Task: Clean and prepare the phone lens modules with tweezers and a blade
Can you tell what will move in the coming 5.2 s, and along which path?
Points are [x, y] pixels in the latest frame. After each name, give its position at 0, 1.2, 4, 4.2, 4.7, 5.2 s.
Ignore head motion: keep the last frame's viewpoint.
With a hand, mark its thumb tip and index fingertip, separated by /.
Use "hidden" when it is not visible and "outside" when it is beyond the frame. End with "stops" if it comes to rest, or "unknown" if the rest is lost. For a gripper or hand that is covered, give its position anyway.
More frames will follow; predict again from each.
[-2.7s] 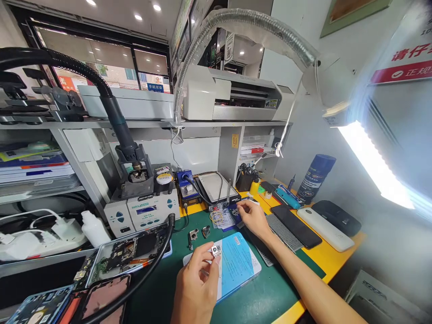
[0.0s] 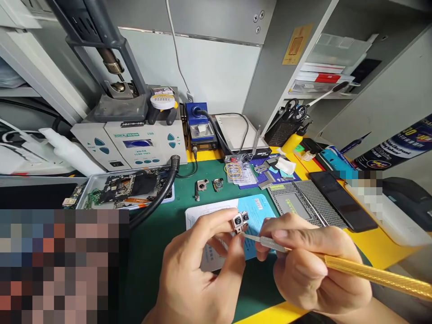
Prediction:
silver dual-lens phone camera module: [240, 221] [246, 225] [247, 228] stops
gold-handled craft knife: [341, 265] [339, 270] [364, 254] [366, 254] [361, 253] [364, 271]
left hand: [233, 237]/[241, 217] [230, 239]/[243, 222] [237, 248]/[247, 228] [235, 248]/[245, 229] [236, 247]/[245, 228] [237, 246]/[248, 226]
right hand: [292, 263]/[268, 245] [309, 266]/[270, 249] [292, 246]/[290, 245] [296, 244]/[296, 247] [294, 244]/[293, 248] [325, 265]/[296, 252]

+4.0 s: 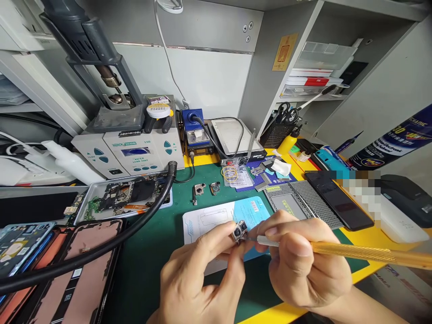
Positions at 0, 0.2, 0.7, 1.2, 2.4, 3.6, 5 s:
silver dual-lens phone camera module: [240, 230] [240, 231] [239, 232] [241, 232] [243, 234] [231, 221] [227, 225]
gold-handled craft knife: [341, 250] [341, 250] [340, 250] [338, 266] [331, 246] [287, 209] [303, 227]
left hand: [231, 250]/[238, 230] [230, 250]/[237, 231] [229, 249]/[237, 230] [231, 248]/[239, 228] [232, 249]/[240, 226] [235, 232]/[234, 218] [236, 233]/[235, 220]
right hand: [280, 245]/[275, 244] [283, 244]/[278, 246] [282, 244]/[280, 247] [306, 263]/[279, 250] [294, 242]/[282, 247] [270, 201]/[261, 214] [262, 225]/[253, 230]

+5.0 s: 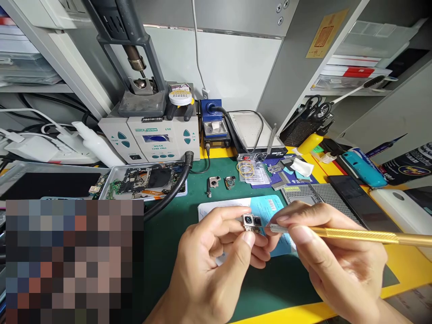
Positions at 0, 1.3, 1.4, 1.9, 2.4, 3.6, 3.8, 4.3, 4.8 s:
silver dual-lens phone camera module: [251, 221] [250, 219] [251, 219] [252, 217] [248, 214] [249, 219] [249, 219] [243, 216] [240, 217]
gold-handled craft knife: [348, 234] [332, 215] [334, 215] [342, 221] [359, 256] [342, 275] [344, 274] [344, 274] [330, 267]
left hand: [263, 230]/[258, 217] [259, 229]/[254, 213] [260, 230]/[256, 213] [257, 229]/[252, 213] [246, 232]/[251, 209] [241, 234]/[252, 212] [243, 233]/[253, 214] [238, 230]/[248, 212] [235, 227]/[246, 211]
right hand: [292, 225]/[282, 230] [289, 214]/[279, 225] [289, 214]/[279, 223] [302, 215]/[295, 221] [303, 242]/[294, 238] [288, 256]/[283, 251] [287, 255]/[281, 244] [272, 242]/[259, 237] [268, 243]/[255, 239]

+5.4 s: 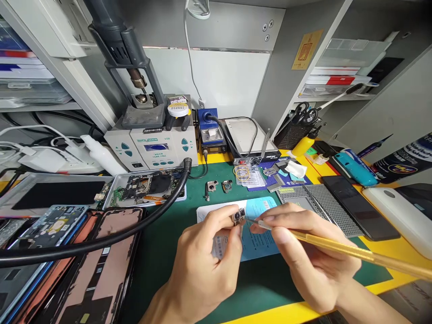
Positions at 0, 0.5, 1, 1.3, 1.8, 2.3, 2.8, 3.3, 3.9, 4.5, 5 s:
gold-handled craft knife: [337, 248] [329, 253] [327, 245] [329, 229] [317, 219] [307, 213] [305, 211] [306, 211] [304, 210] [308, 190] [374, 106]
left hand: [235, 230]/[245, 212] [235, 235]/[244, 213] [236, 234]/[245, 214] [241, 233]/[247, 217] [241, 230]/[245, 214] [248, 224]/[242, 211] [250, 223]/[239, 207] [250, 223]/[239, 208] [249, 224]/[241, 208] [243, 221]/[238, 206] [242, 226]/[240, 209]
right hand: [276, 233]/[266, 231] [281, 235]/[271, 236] [279, 235]/[270, 236] [276, 230]/[268, 229] [269, 218]/[260, 223] [266, 212]/[263, 221] [269, 210]/[263, 218] [267, 211]/[262, 220] [265, 210]/[261, 219] [283, 183]/[274, 191] [345, 102]/[338, 106]

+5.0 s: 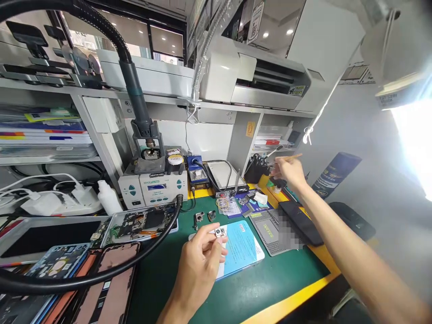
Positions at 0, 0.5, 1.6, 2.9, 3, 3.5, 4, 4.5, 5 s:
gold-handled craft knife: [287, 158] [282, 145] hidden hidden hidden hidden hidden hidden hidden
light blue plastic pry pick: hidden hidden hidden [233, 227] [233, 229] [231, 233] [229, 237] [255, 207] hidden
right hand: [273, 156]/[272, 157] [269, 147]/[273, 145] unknown

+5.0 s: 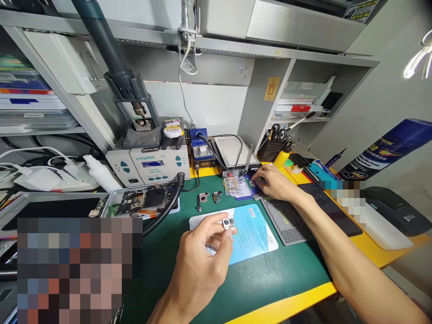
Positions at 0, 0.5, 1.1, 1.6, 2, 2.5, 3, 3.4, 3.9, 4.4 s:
small thin metal pry blade: [254, 183] [238, 206] [234, 220] [234, 220] [233, 225] [232, 226] [231, 226] [231, 226] [232, 228] [233, 233]
right hand: [258, 183]/[251, 181] [248, 203]/[238, 192] [239, 226]/[232, 219] [240, 227]/[239, 226] [241, 237]/[233, 230] [239, 235]/[233, 229] [238, 235]/[234, 229] [237, 234]/[234, 229] [237, 234]/[234, 228] [246, 237]/[235, 230]

